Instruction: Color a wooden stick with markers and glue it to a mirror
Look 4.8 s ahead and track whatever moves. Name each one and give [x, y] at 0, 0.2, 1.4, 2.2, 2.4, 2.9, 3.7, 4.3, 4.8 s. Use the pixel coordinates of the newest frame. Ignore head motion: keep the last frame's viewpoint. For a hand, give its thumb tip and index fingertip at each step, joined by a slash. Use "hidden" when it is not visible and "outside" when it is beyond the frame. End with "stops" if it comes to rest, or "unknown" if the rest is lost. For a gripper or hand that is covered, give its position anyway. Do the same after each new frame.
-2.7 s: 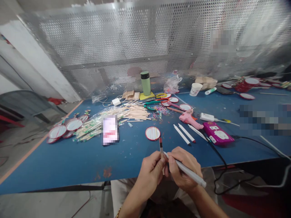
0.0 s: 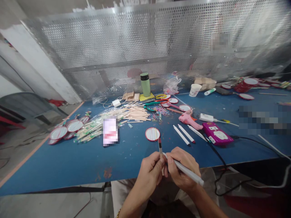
wooden stick with red and black tip: [161, 156] [161, 156] [162, 156] [161, 156] [162, 156] [157, 150] stops
white marker: [183, 169] [182, 168] [184, 171] [184, 168] [186, 169] [180, 147] [180, 149] [178, 151] [176, 152]
left hand: [169, 155]/[165, 169] [169, 155]/[165, 168] [169, 156]/[165, 168] [168, 156]/[166, 168] [169, 156]/[165, 168] [165, 149]/[163, 155] [168, 147]/[166, 155] [165, 147]/[163, 156] [164, 147]/[164, 159]
right hand: [170, 156]/[165, 159] [170, 156]/[165, 160] [171, 157]/[166, 160] [171, 157]/[166, 160] [172, 156]/[167, 160] [168, 140]/[165, 145] [169, 141]/[163, 143] [167, 144]/[163, 150] [164, 145]/[160, 150]

